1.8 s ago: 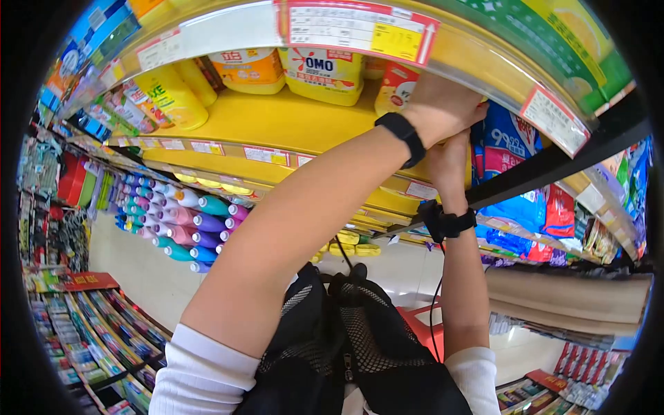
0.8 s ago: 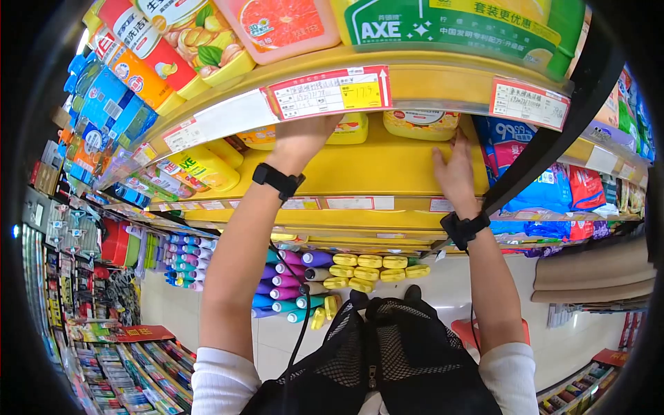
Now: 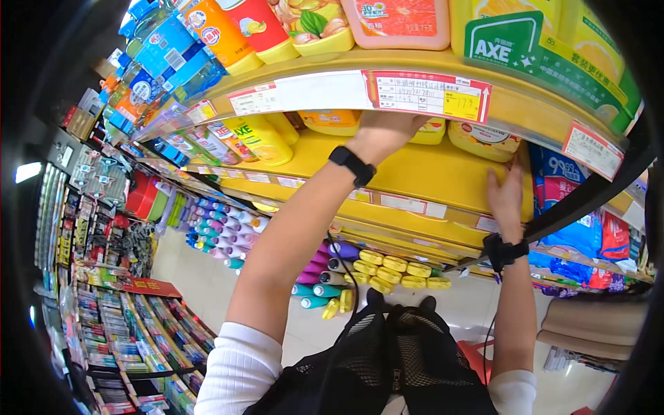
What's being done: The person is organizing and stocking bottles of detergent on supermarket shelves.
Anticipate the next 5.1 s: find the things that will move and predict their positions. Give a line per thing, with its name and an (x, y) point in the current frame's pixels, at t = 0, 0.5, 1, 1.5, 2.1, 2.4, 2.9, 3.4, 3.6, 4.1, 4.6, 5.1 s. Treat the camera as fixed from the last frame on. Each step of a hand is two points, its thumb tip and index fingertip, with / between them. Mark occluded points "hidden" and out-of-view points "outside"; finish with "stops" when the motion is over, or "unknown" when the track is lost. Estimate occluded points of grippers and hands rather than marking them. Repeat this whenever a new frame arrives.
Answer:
orange-label Liby detergent jug: (330, 121) (330, 121) (340, 123) (339, 122) (333, 143) (328, 145) (329, 146) (350, 147) (399, 154) (474, 144) (467, 132) (487, 143)
yellow OMO detergent jug: (427, 131) (427, 131) (427, 131) (427, 131) (427, 131) (427, 131) (357, 123) (338, 121) (332, 121) stops
red-label lemon detergent jug: (485, 140) (485, 140) (485, 140) (485, 140) (485, 140) (474, 136) (407, 125) stops
left hand: (426, 111)/(418, 91) (332, 94)/(330, 78) (338, 90)/(337, 73) (344, 90)/(342, 72) (344, 118)/(331, 88) (342, 111)/(325, 86) (341, 111)/(323, 85) (362, 115)/(342, 89) (419, 131)/(403, 107) (548, 154)/(540, 129) (542, 129)/(536, 119) (392, 169)/(378, 151)
right hand: (490, 169)/(512, 150) (491, 170)/(515, 152) (491, 169)/(517, 151) (492, 170)/(516, 151) (499, 158)/(519, 137) (491, 145)/(506, 126) (429, 142)/(446, 113) (429, 172)/(453, 145) (427, 191)/(453, 156) (503, 180)/(523, 150) (498, 157)/(518, 141) (500, 173)/(520, 152)

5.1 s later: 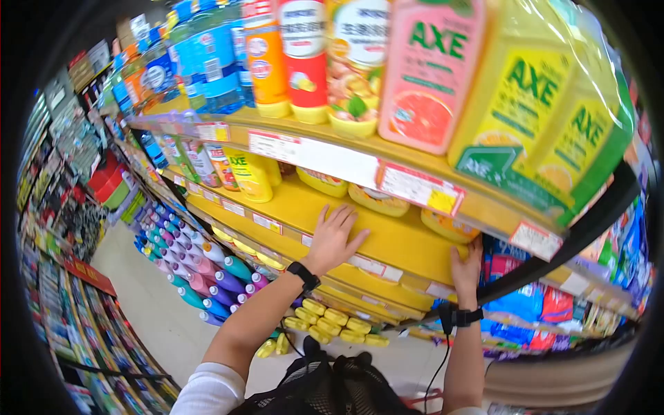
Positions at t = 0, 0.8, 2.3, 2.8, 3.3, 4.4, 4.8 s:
left hand: (364, 233)/(354, 214) (342, 237)/(340, 222) (342, 235)/(341, 221) (342, 236)/(341, 221) (342, 235)/(341, 221) (335, 159)/(334, 151) unknown

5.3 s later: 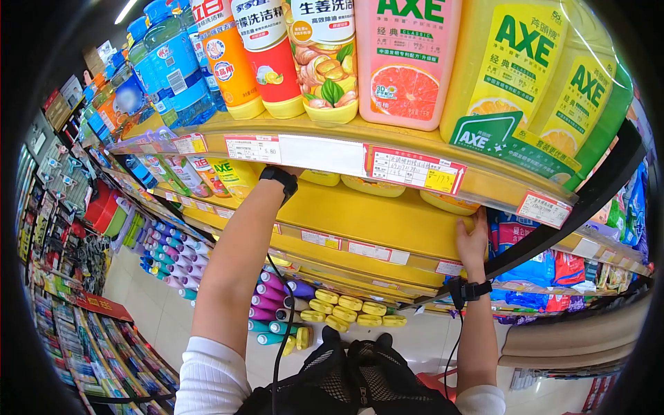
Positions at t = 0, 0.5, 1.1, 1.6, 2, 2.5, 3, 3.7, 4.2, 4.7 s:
orange-label Liby detergent jug: (449, 202) (449, 202) (449, 202) (450, 198) (435, 193) (386, 185) stops
yellow OMO detergent jug: (320, 177) (320, 177) (317, 187) (314, 195) (317, 195) (318, 195) (338, 201) (443, 207) (446, 197) (456, 195)
red-label lemon detergent jug: (373, 186) (373, 186) (373, 186) (373, 186) (373, 186) (339, 178) (333, 175) (324, 172) stops
right hand: (461, 220)/(481, 203) (461, 221)/(480, 204) (460, 220)/(481, 202) (459, 201)/(478, 182) (444, 199)/(462, 181) (396, 198)/(418, 173) (398, 232)/(423, 204) (457, 229)/(464, 209) (459, 208)/(462, 197) (465, 222)/(479, 209)

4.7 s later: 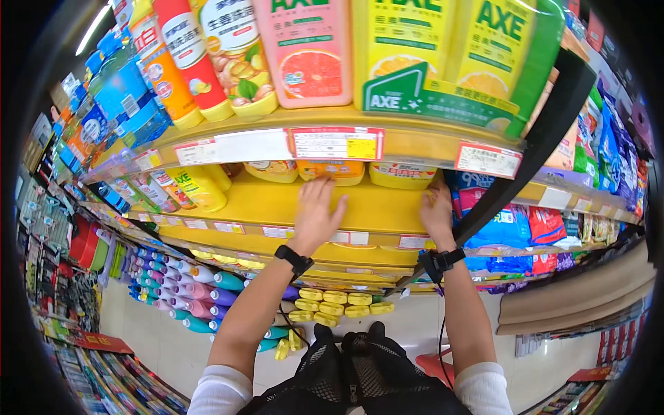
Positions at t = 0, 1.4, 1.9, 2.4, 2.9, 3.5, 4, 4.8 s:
orange-label Liby detergent jug: (331, 171) (331, 171) (329, 159) (330, 159) (332, 156) (326, 166) stops
left hand: (343, 197)/(333, 177) (322, 179)/(311, 173) (350, 168)/(336, 174) (352, 180)/(362, 167) (364, 194)/(367, 165) (317, 212)/(307, 197) (294, 220)/(286, 207) (293, 222)/(285, 210)

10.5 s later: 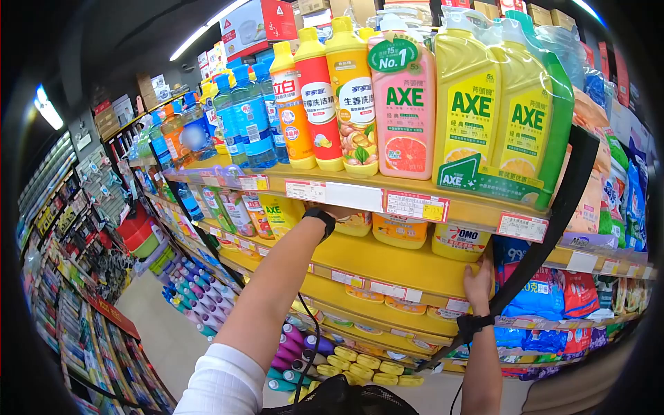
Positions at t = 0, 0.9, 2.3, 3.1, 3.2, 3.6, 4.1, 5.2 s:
orange-label Liby detergent jug: (399, 230) (399, 230) (375, 222) (364, 221) stops
yellow OMO detergent jug: (460, 241) (460, 241) (421, 229) (409, 231) stops
red-label lemon detergent jug: (352, 223) (349, 223) (341, 237) (387, 248) (410, 252) (451, 240) (464, 239) (464, 245)
left hand: (365, 198)/(361, 189) (365, 209)/(360, 198) (338, 247)/(339, 197) (389, 258)/(396, 209) (412, 266)/(423, 215) (485, 249)/(499, 218) (488, 230)/(492, 218) (351, 266)/(347, 254)
right hand: (469, 268)/(484, 254) (469, 268)/(483, 255) (427, 235)/(454, 216) (393, 282)/(426, 255) (403, 282)/(439, 255) (461, 272)/(495, 253) (465, 255)/(493, 237) (471, 264)/(490, 246)

